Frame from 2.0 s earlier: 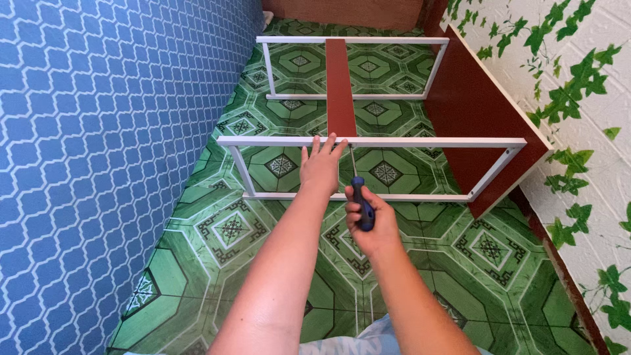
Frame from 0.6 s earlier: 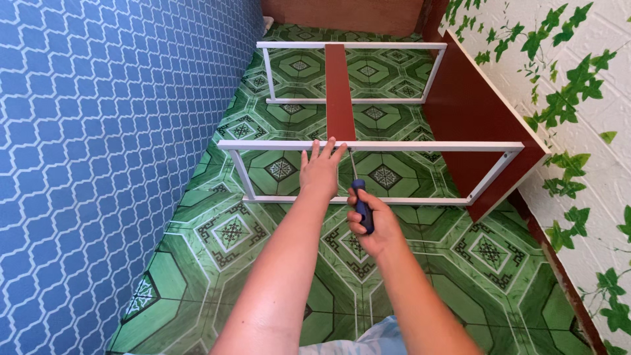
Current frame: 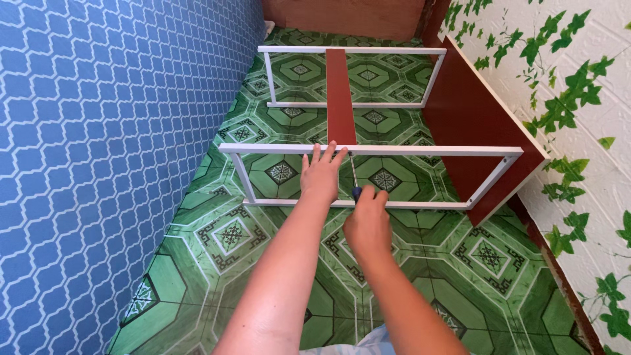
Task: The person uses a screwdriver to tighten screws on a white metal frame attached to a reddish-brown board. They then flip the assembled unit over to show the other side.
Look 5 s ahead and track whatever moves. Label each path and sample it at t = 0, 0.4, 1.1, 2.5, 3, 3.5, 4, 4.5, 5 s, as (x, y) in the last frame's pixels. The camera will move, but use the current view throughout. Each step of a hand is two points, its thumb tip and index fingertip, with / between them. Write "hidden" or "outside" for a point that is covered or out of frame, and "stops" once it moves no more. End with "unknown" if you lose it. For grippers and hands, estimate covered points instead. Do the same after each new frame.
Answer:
right hand: (359, 216)/(367, 193) (352, 206)/(370, 190) (369, 196)/(354, 195) (361, 204)/(374, 185) (358, 212)/(364, 190) (362, 208)/(375, 190) (361, 205)/(357, 202) (364, 200)/(365, 206) (355, 203)/(364, 206)

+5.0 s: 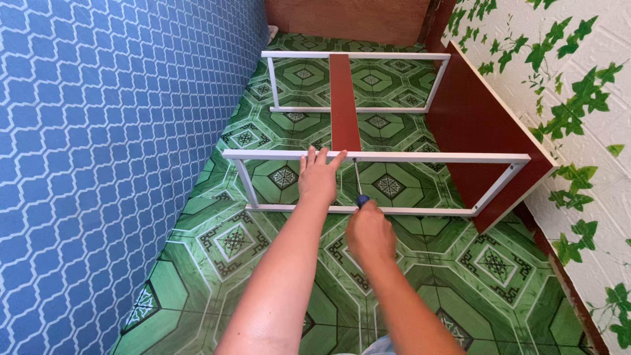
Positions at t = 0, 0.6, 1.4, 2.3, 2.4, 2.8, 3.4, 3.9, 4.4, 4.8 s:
right hand: (358, 210)/(367, 212) (373, 202)/(355, 199) (367, 214)/(378, 194) (348, 215)/(368, 202) (357, 211)/(370, 197) (356, 206)/(359, 204) (367, 206)/(356, 204) (360, 206)/(370, 208) (368, 213)/(376, 209) (368, 213)/(377, 209)

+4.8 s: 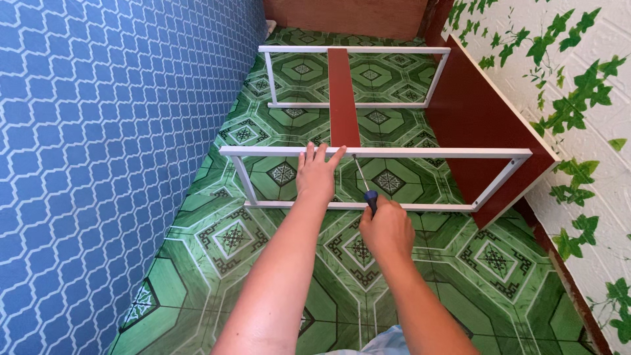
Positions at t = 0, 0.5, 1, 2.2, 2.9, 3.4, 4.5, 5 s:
blue and black screwdriver: (371, 197) (368, 195) (368, 201) (358, 202) (361, 199) (368, 199) stops
left hand: (321, 177)/(343, 145) (320, 177)/(343, 145) (324, 179)/(343, 145) (370, 187)/(366, 189) (324, 173)/(324, 144) (328, 180)/(328, 147) stops
right hand: (368, 209)/(377, 205) (365, 206)/(375, 207) (373, 196)/(360, 200) (351, 212)/(364, 210) (354, 217)/(367, 213) (364, 208)/(363, 219) (373, 209)/(368, 215) (368, 203)/(375, 202)

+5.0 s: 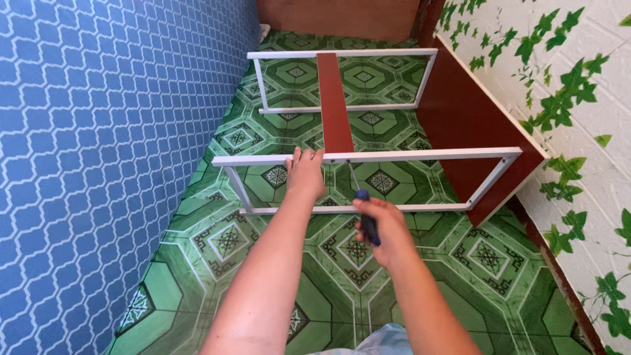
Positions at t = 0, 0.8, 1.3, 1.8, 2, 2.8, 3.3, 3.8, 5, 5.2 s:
blue and black screwdriver: (363, 199) (367, 204) (360, 203) (360, 201) (362, 204) (361, 202) (376, 201) (377, 203) (368, 205) (364, 203)
right hand: (359, 204)/(366, 203) (377, 201)/(357, 201) (345, 220)/(354, 203) (355, 204)/(363, 205) (366, 200)/(359, 206) (360, 201)/(353, 196) (378, 222)/(384, 193) (374, 221)/(384, 199) (358, 218)/(361, 218) (366, 209)/(361, 209)

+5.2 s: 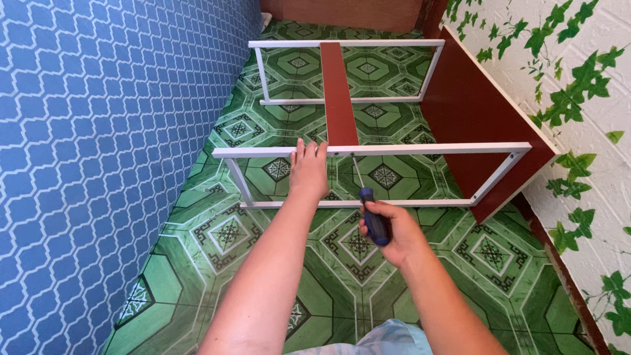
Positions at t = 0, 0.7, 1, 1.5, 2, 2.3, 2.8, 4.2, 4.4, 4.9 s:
blue and black screwdriver: (368, 199) (385, 195) (372, 195) (368, 200) (386, 192) (368, 198) (362, 199) stops
left hand: (319, 182)/(322, 142) (319, 181)/(322, 142) (319, 183)/(321, 144) (319, 180)/(322, 141) (326, 164)/(326, 142) (366, 165)/(366, 175) (363, 172)/(361, 173) (360, 175)/(361, 176) stops
right hand: (369, 206)/(364, 206) (384, 206)/(393, 192) (386, 196)/(366, 200) (373, 201)/(370, 207) (390, 210)/(391, 188) (376, 202)/(370, 203) (357, 220)/(370, 197) (356, 212)/(364, 202) (374, 205)/(354, 205) (354, 218)/(364, 202)

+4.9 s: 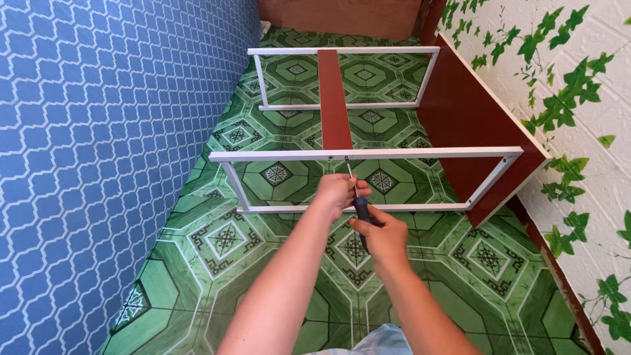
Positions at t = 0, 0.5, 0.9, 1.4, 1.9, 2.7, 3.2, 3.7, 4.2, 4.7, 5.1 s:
left hand: (355, 177)/(358, 179) (355, 182)/(357, 178) (362, 179)/(360, 182) (355, 180)/(357, 177) (358, 187)/(355, 179) (357, 193)/(355, 180) (370, 205)/(355, 184) (367, 195)/(354, 184) (362, 196)/(355, 184) (363, 193)/(356, 180) (347, 168)/(355, 177)
right hand: (351, 221)/(362, 204) (365, 211)/(346, 214) (355, 225)/(368, 209) (360, 215)/(355, 209) (372, 215)/(353, 215) (369, 218)/(355, 218) (374, 216)/(367, 217) (368, 223)/(362, 226) (360, 221)/(358, 225) (361, 218)/(361, 220) (362, 220)/(363, 221)

